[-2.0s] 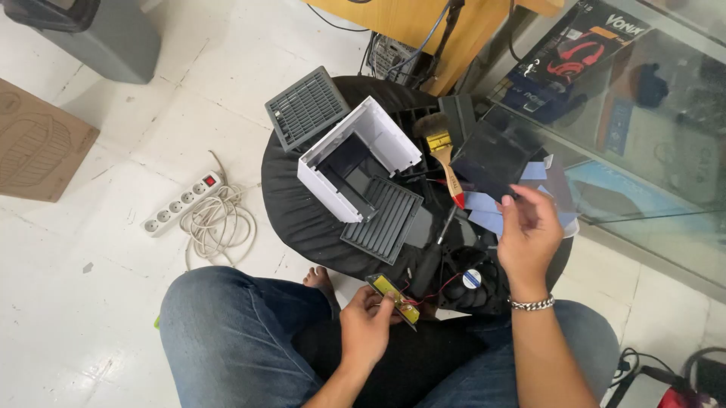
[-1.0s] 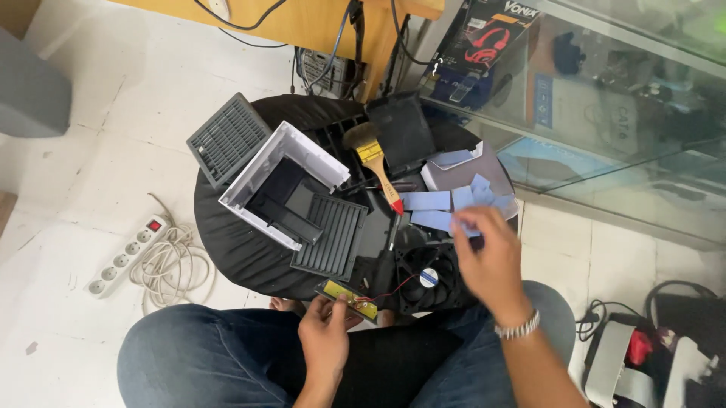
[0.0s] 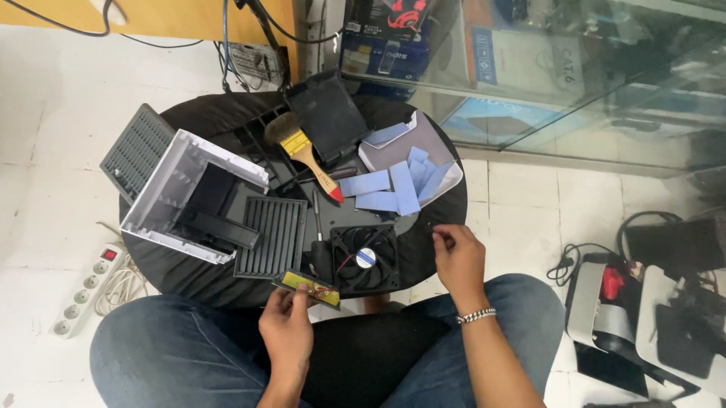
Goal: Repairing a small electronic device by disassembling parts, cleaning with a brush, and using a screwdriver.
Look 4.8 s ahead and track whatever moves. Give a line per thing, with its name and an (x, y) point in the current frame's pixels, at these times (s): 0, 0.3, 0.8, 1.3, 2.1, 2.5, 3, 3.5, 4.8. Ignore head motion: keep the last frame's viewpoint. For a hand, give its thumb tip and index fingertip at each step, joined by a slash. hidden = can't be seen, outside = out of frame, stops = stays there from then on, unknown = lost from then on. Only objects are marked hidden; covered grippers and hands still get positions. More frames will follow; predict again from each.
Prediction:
right hand: (438, 236)/(434, 230) (432, 236)/(427, 230) (433, 233)/(430, 230) (441, 232)/(443, 221) (433, 230)/(430, 221) (426, 237)/(424, 231) (401, 228)/(399, 219) (356, 300)/(354, 298) (337, 314)/(335, 308)

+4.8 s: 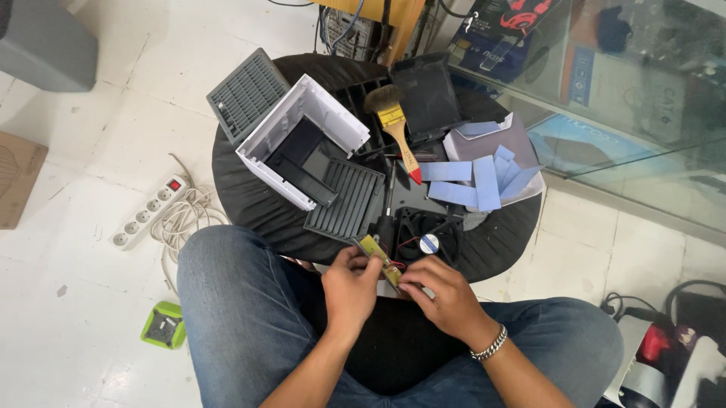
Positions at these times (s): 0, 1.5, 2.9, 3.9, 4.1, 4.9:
yellow circuit board on grey panel: (382, 262) (386, 261) (388, 265) (397, 268) stops
left hand: (377, 255)/(374, 257) (378, 257)/(376, 256) (386, 257)/(383, 255) (401, 276)/(395, 252) (399, 274)/(395, 255) (403, 280)/(393, 257)
right hand: (401, 286)/(400, 280) (407, 283)/(410, 279) (583, 220)/(582, 217) (412, 271)/(414, 261) (410, 269)/(411, 261) (410, 275)/(413, 267)

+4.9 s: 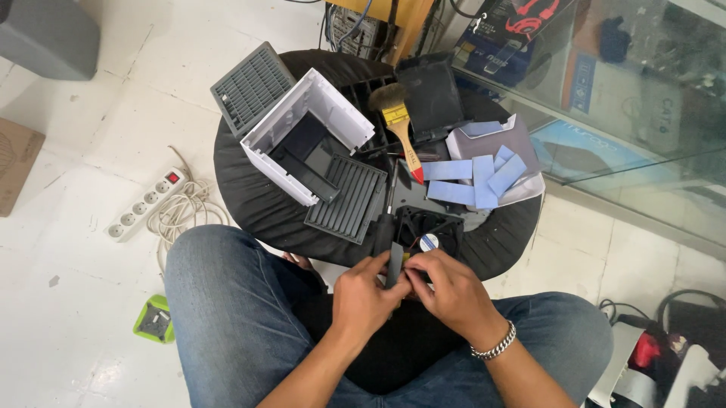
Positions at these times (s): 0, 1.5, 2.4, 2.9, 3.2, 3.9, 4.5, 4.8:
yellow circuit board on grey panel: (396, 270) (405, 289) stops
left hand: (401, 277)/(392, 254) (417, 295)/(406, 259) (413, 284)/(414, 256) (415, 285)/(414, 259) (414, 286)/(413, 260) stops
right hand: (409, 272)/(413, 264) (419, 278)/(425, 268) (423, 265)/(452, 255) (420, 271)/(449, 266) (420, 270)/(447, 266) (416, 270)/(447, 267) (416, 271)/(439, 262) (417, 274)/(429, 254)

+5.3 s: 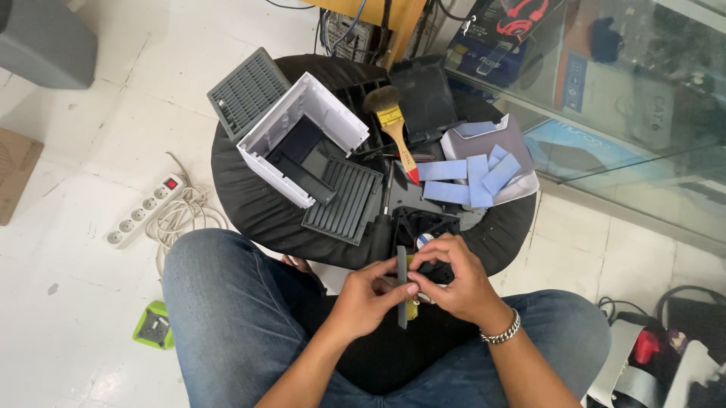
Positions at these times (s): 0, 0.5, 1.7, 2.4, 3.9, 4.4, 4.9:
yellow circuit board on grey panel: (405, 286) (404, 287) (369, 288) (365, 284) (383, 272) stops
black-handled screwdriver: (385, 220) (385, 220) (385, 220) (381, 223) (457, 249) stops
left hand: (416, 288)/(410, 257) (415, 290)/(411, 259) (373, 287)/(367, 263) (366, 278)/(360, 262) (390, 274)/(382, 259) stops
right hand: (412, 274)/(421, 250) (410, 274)/(417, 254) (392, 244)/(364, 238) (393, 249)/(376, 245) (466, 253)/(471, 222) (466, 251)/(470, 224) (464, 253)/(467, 227)

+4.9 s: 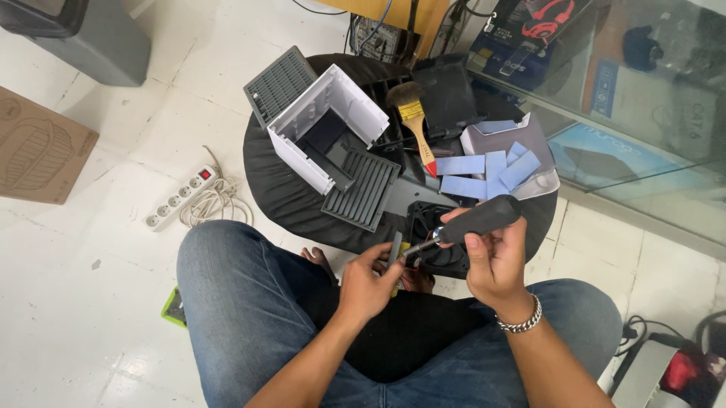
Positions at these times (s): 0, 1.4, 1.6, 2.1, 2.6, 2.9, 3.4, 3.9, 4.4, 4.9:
yellow circuit board on grey panel: (397, 261) (393, 260) (391, 259) (384, 257) stops
black-handled screwdriver: (463, 226) (455, 240) (454, 237) (443, 238) (435, 248) (432, 252) (426, 253) (429, 245) (429, 248) (427, 239)
left hand: (402, 260)/(394, 246) (400, 263)/(391, 249) (397, 263)/(388, 249) (391, 262)/(381, 248) stops
right hand: (473, 235)/(476, 211) (468, 247)/(496, 215) (500, 237)/(488, 210) (459, 243)/(468, 208) (463, 257)/(455, 230) (441, 266)/(457, 235) (443, 271)/(453, 246) (464, 257)/(465, 227) (457, 259)/(458, 228) (459, 244)/(454, 213)

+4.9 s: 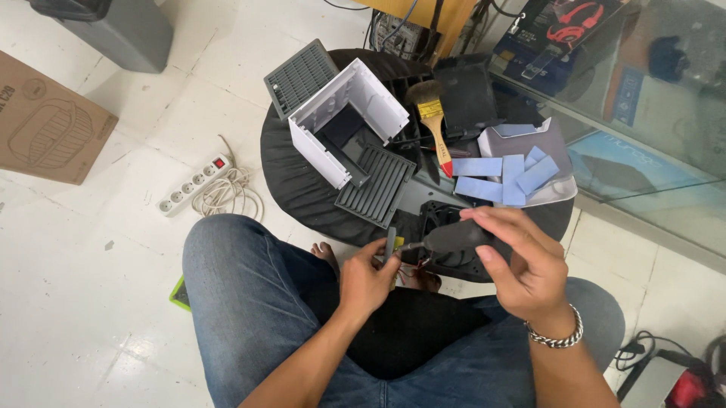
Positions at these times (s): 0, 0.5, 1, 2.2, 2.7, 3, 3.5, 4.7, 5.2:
yellow circuit board on grey panel: (392, 252) (393, 247) (401, 240) (411, 237) stops
black-handled screwdriver: (447, 238) (438, 237) (468, 262) (483, 310) (464, 327) (467, 327) (472, 328) (484, 319) (482, 318)
left hand: (400, 256)/(390, 244) (402, 252)/(391, 238) (407, 245)/(393, 224) (419, 243)/(402, 224) (420, 243)/(401, 225) stops
right hand: (479, 246)/(477, 214) (470, 237)/(450, 212) (484, 270)/(521, 255) (511, 366)/(501, 328) (464, 350)/(479, 330) (461, 347)/(481, 326) (463, 357)/(498, 330) (511, 339)/(505, 327) (500, 341)/(500, 324)

